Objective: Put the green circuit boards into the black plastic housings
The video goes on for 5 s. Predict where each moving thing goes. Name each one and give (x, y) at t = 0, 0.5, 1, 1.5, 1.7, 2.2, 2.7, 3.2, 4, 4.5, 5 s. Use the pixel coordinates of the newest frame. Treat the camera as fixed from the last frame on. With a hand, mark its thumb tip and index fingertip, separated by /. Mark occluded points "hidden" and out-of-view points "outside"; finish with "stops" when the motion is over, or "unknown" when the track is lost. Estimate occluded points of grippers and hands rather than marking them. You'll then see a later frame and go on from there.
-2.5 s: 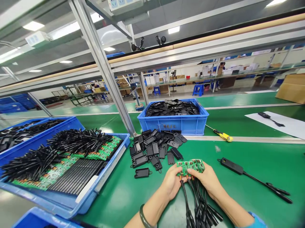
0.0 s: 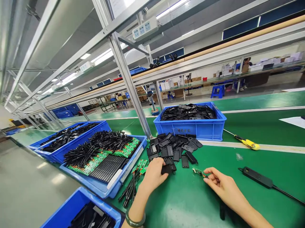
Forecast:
green circuit board with cables: (198, 172) (199, 161) (195, 164) (195, 167) (195, 166) (194, 167) (194, 168) (194, 169) (201, 176) (202, 178) (197, 170)
black plastic housing base: (166, 170) (195, 166) (193, 166) (194, 167) (194, 167) (193, 167) (194, 168) (193, 169) (199, 176) (200, 177) (196, 171)
left hand: (165, 174)/(166, 167) (196, 161)/(199, 161) (200, 168)/(195, 161) (195, 163)/(195, 161) (195, 163)/(195, 161) (195, 162)/(195, 163) (197, 164)/(195, 164) (196, 165)/(195, 165) (204, 181)/(205, 187) (204, 183)/(203, 190) (203, 171)/(203, 172)
right hand: (204, 178)/(204, 177) (210, 166)/(210, 168) (206, 170)/(209, 174) (204, 172)/(206, 176) (204, 172)/(207, 176) (202, 172)/(206, 177) (200, 175)/(205, 185) (201, 178)/(206, 188) (206, 176)/(202, 175) (206, 175)/(204, 177) (238, 153)/(238, 156)

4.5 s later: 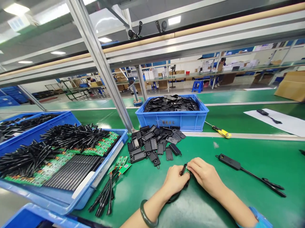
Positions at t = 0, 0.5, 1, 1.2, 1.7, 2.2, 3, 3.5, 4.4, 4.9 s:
green circuit board with cables: (185, 170) (181, 163) (180, 163) (180, 163) (179, 162) (182, 164) (182, 162) hidden hidden hidden
green circuit board with cables: hidden hidden hidden hidden hidden hidden hidden hidden (119, 164) (125, 163)
black plastic housing base: (184, 170) (181, 164) (179, 163) (180, 163) (179, 162) (182, 164) (182, 162) (184, 167) (202, 159) (215, 161)
black plastic housing cover: hidden hidden hidden hidden hidden hidden (198, 155) (188, 166) (202, 158) (215, 160)
left hand: (187, 174)/(186, 181) (187, 163)/(186, 164) (186, 170)/(185, 161) (187, 171)/(185, 162) (186, 168)/(184, 161) (190, 171)/(186, 165) (192, 171)/(187, 163) (198, 181)/(194, 169) (166, 171)/(169, 162) (123, 171)/(126, 166)
right hand: (190, 167)/(187, 169) (215, 142)/(215, 145) (168, 132)/(166, 127) (165, 136)/(165, 130) (171, 142)/(170, 139) (172, 142)/(170, 136) (199, 153)/(194, 145) (189, 165)/(187, 158) (204, 161)/(203, 152) (187, 174)/(182, 169)

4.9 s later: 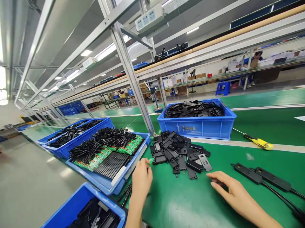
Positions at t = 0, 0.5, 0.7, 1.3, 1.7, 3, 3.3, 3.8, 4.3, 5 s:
green circuit board with cables: (150, 162) (216, 164) (215, 162) (210, 163) (205, 166) (204, 171) (203, 171) (209, 174) (210, 176) (210, 177)
black plastic housing base: (194, 166) (198, 166) (198, 165) (203, 161) (203, 166) (204, 171) (203, 171) (207, 174) (208, 177) (208, 177)
left hand: (148, 168)/(151, 165) (192, 165)/(198, 163) (194, 167)/(198, 164) (207, 167)/(202, 155) (212, 174)/(206, 160) (206, 167)/(203, 165) (205, 167)/(203, 165) (213, 177)/(214, 178) (214, 182)/(217, 184) (214, 182)/(215, 186)
right hand: (211, 182)/(205, 176) (219, 171)/(212, 163) (222, 171)/(213, 159) (224, 173)/(214, 164) (219, 178)/(207, 168) (212, 181)/(219, 193) (211, 178)/(221, 190) (217, 176)/(213, 176) stops

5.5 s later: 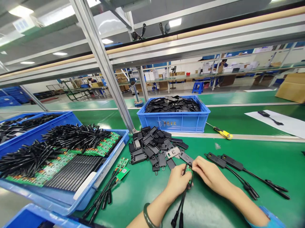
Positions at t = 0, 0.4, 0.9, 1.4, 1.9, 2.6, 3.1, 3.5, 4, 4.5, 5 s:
green circuit board with cables: (188, 170) (179, 162) (181, 161) (186, 165) hidden hidden hidden hidden hidden hidden hidden
green circuit board with cables: (122, 174) (122, 174) (122, 174) (122, 174) (122, 174) (122, 174) (122, 174) (122, 174) (140, 156) (197, 160) (186, 163)
black plastic housing base: (186, 170) (179, 163) (181, 161) (186, 166) (189, 168) (193, 172) (195, 167) (205, 160) (212, 162) stops
black plastic housing cover: (186, 158) (186, 158) (191, 156) (193, 166) (190, 167) (193, 171) (195, 166) (205, 159) (212, 161) stops
black plastic housing base: (171, 165) (171, 165) (171, 165) (171, 165) (171, 165) (171, 165) (171, 165) (171, 165) (171, 165) (178, 164) (182, 164)
left hand: (191, 174)/(192, 176) (187, 166)/(182, 157) (191, 165)/(186, 160) (201, 180)/(195, 168) (202, 180)/(197, 170) (204, 181)/(199, 174) (204, 194)/(194, 160) (157, 172)/(159, 163) (138, 169)/(140, 161) (173, 167)/(180, 160) (189, 170)/(186, 158)
right hand: (195, 165)/(195, 170) (213, 142)/(213, 146) (192, 154)/(190, 151) (196, 162)/(195, 157) (194, 164)/(195, 159) (195, 160)/(197, 171) (195, 167)/(192, 153) (208, 162)/(203, 157) (188, 179)/(180, 177) (198, 165)/(192, 163) (195, 173)/(186, 159)

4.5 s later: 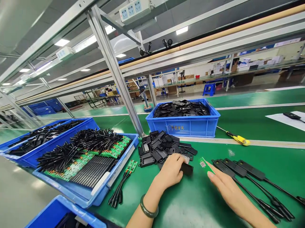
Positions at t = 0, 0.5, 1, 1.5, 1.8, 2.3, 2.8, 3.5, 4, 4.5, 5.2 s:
green circuit board with cables: (206, 166) (194, 169) (194, 171) (191, 172) (192, 172) (191, 173) (196, 178) (197, 178) (195, 173) (194, 171) hidden
black plastic housing base: (186, 169) (190, 169) (192, 169) (191, 172) (191, 172) (191, 172) (194, 177) (194, 177) (193, 172) (192, 170) (197, 176)
black plastic housing cover: hidden hidden hidden hidden hidden hidden hidden (190, 150) (190, 150) (196, 152) (198, 174)
left hand: (181, 172)/(188, 165) (197, 176)/(194, 164) (196, 172)/(194, 160) (193, 167)/(190, 164) (191, 166)/(188, 163) (191, 167)/(188, 165) (201, 181)/(203, 182) (202, 181)/(202, 181) (206, 186)/(199, 172) (204, 183)/(197, 169) (211, 194)/(206, 177)
right hand: (207, 172)/(200, 169) (203, 180)/(193, 164) (204, 178)/(194, 168) (199, 180)/(201, 180) (197, 181)/(205, 192) (196, 178)/(204, 190) (203, 178)/(197, 177) (201, 172)/(202, 178) (211, 147)/(214, 149) (196, 151)/(196, 150) (201, 171)/(202, 167)

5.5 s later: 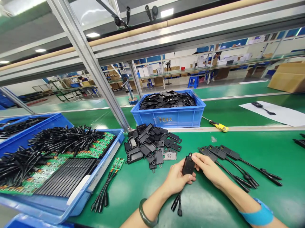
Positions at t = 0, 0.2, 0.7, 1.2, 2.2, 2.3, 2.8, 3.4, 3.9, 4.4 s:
green circuit board with cables: (119, 164) (119, 164) (119, 164) (122, 153) (181, 159) (180, 159) (179, 162) (180, 164) (179, 163) (183, 164)
black plastic housing base: (188, 167) (188, 163) (199, 157) (202, 156) stops
black plastic housing cover: (189, 166) (188, 162) (199, 156) (202, 155) stops
black plastic housing base: (159, 156) (159, 156) (159, 156) (159, 156) (179, 161) (179, 161) (178, 162) (180, 164) (179, 163) (183, 165)
left hand: (197, 178)/(196, 163) (198, 175)/(192, 157) (160, 164)/(162, 157) (119, 169)/(121, 165) (182, 166)/(177, 152) (182, 165)/(177, 152) (182, 157)/(180, 156) (181, 158)/(179, 158) (180, 158)/(178, 158) (188, 167)/(188, 167)
right hand: (191, 155)/(192, 164) (189, 158)/(187, 156) (202, 158)/(198, 150) (187, 169)/(182, 167) (194, 166)/(186, 160) (193, 166)/(185, 160) (190, 171)/(183, 166) (186, 170)/(191, 179) (186, 168)/(192, 177) (190, 166)/(188, 167)

